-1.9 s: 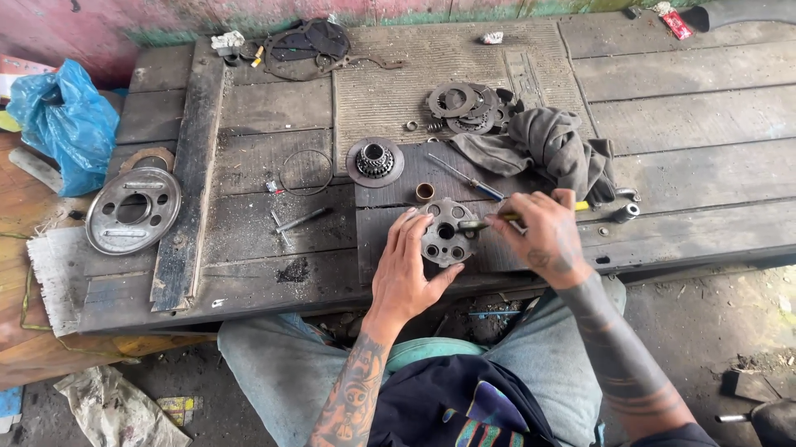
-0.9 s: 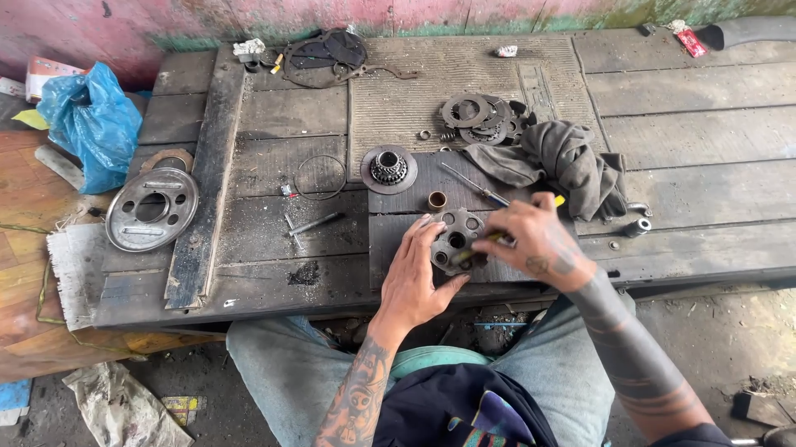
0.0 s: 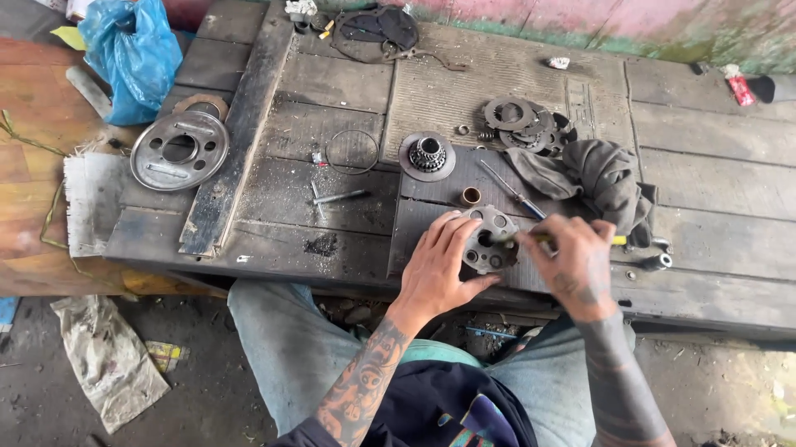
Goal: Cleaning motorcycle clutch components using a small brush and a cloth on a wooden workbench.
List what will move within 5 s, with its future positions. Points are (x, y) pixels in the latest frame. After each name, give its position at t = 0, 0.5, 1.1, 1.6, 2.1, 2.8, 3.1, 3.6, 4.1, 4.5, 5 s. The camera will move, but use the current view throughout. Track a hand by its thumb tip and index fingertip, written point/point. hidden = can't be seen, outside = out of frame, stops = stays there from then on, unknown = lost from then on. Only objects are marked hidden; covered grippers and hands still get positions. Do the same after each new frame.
round metal clutch hub with holes: (488, 240) (490, 241) (490, 240) (498, 235) (500, 229) (495, 236) (492, 238) stops
small yellow-handled brush: (556, 241) (553, 245) (535, 260) (538, 264) (550, 257) (549, 257) (562, 251) (558, 252) (545, 250) (527, 246) (531, 236)
left hand: (496, 280)/(481, 219) (501, 283)/(484, 220) (496, 281)/(479, 217) (500, 280)/(483, 223) (492, 267)/(495, 244) (473, 245)/(466, 215) (474, 254)/(470, 215) (474, 257)/(475, 206) stops
right hand: (512, 246)/(524, 245) (509, 246)/(522, 247) (507, 253)/(522, 251) (510, 256)/(524, 256) (524, 249)/(537, 256) (519, 254)/(533, 253) (526, 248)/(537, 249) (525, 244)/(535, 247) (517, 239)/(530, 243) (499, 236)/(513, 238) (510, 219)/(522, 225)

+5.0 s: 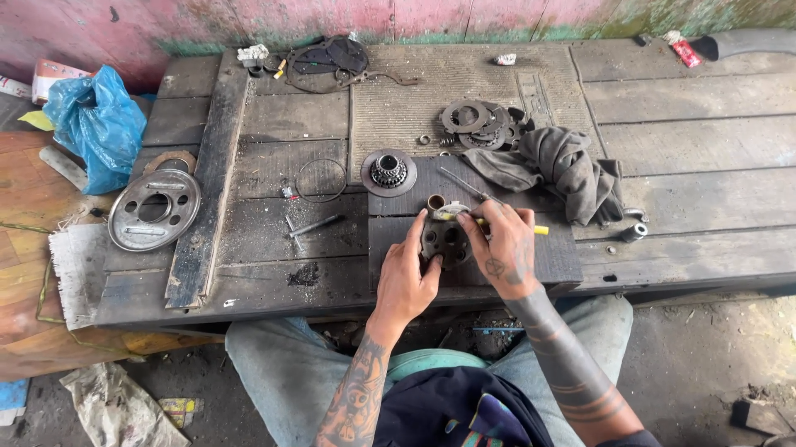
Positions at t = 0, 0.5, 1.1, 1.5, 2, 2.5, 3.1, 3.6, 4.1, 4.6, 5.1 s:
small yellow-handled brush: (488, 222) (498, 211) (493, 215) (497, 218) (496, 214) (502, 209) (486, 225) (482, 225) (485, 217) (488, 218) (494, 213)

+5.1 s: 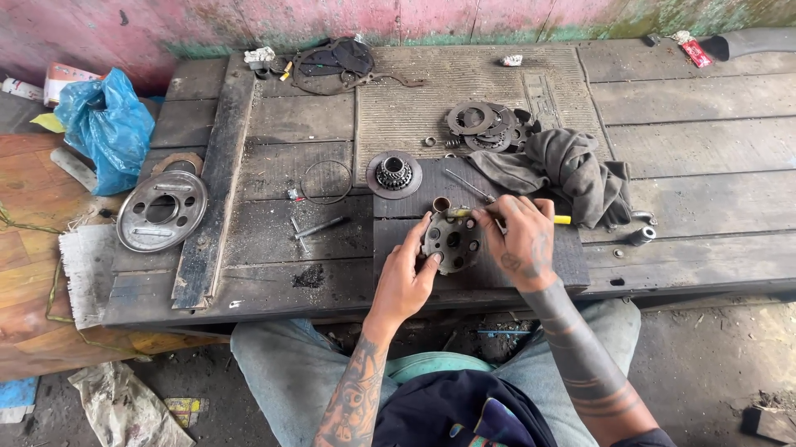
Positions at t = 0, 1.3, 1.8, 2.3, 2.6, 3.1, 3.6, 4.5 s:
small yellow-handled brush: (501, 216) (509, 212) (511, 211) (512, 212) (512, 215) (503, 218) (509, 209) (514, 229)

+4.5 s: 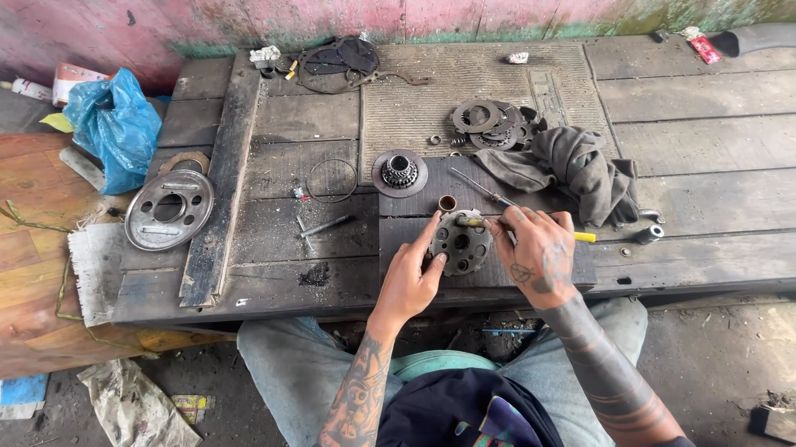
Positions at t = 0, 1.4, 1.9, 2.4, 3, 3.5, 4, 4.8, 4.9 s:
small yellow-handled brush: (520, 228) (517, 211) (509, 236) (508, 233) (491, 240) (483, 242) (485, 244) (480, 238) (493, 227)
right hand: (488, 218)/(502, 225) (482, 211)/(496, 214) (484, 234)/(493, 234) (480, 230)/(490, 233) (469, 236)/(477, 235) (457, 242)/(465, 243) (460, 244)/(469, 245) (455, 238)/(465, 238) (460, 236)/(468, 236)

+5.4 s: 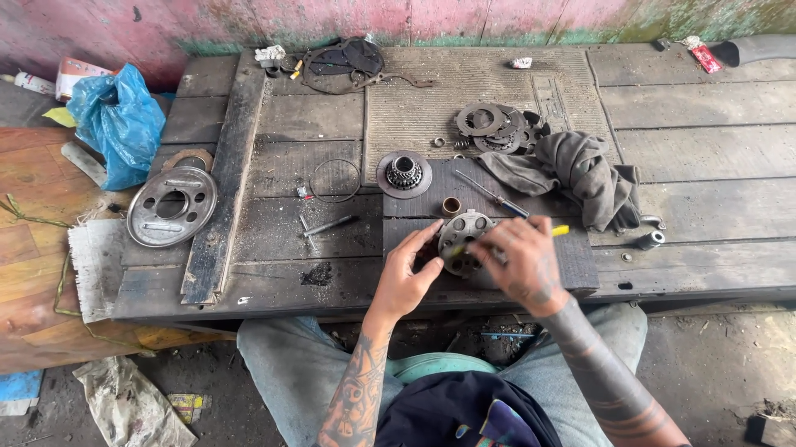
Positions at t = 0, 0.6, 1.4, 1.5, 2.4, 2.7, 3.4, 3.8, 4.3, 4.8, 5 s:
small yellow-handled brush: (502, 242) (502, 256) (514, 258) (517, 254) (541, 245) (568, 238) (540, 237) (547, 216) (565, 207) (525, 220) (514, 223)
left hand: (437, 263)/(445, 220) (434, 248)/(438, 225) (431, 248)/(434, 230) (431, 248)/(432, 231) (427, 250)/(430, 228) (424, 250)/(431, 228) (428, 252)/(434, 230) stops
right hand: (467, 246)/(478, 245) (475, 257)/(484, 259) (484, 260)/(494, 260) (485, 260)/(493, 261) (508, 246)/(519, 248) (531, 236)/(540, 240) (512, 234)/(521, 236) (500, 224)/(509, 226) (513, 212)/(522, 213) (495, 215)/(505, 216) (490, 222)/(497, 220)

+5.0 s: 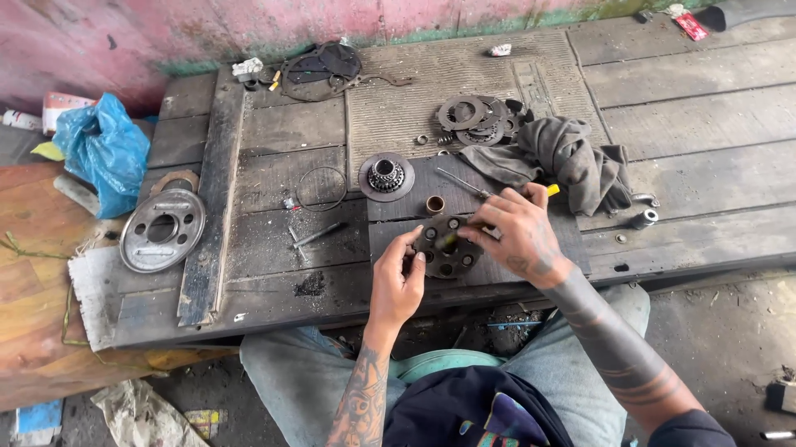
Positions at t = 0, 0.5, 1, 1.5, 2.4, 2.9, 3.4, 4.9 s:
small yellow-handled brush: (496, 219) (496, 221) (486, 232) (488, 238) (556, 250) (505, 246) (528, 222) (527, 217)
left hand: (418, 256)/(422, 230) (420, 255)/(423, 229) (419, 255)/(422, 228) (418, 255)/(421, 229) (427, 263)/(430, 227) (432, 265)/(437, 235) (429, 264)/(431, 242) (427, 257)/(428, 227)
right hand: (472, 218)/(479, 216) (466, 218)/(478, 218) (459, 224)/(469, 229) (465, 230)/(473, 234) (560, 249)/(541, 240) (502, 250)/(498, 241) (519, 225)/(513, 210) (481, 234)/(488, 233)

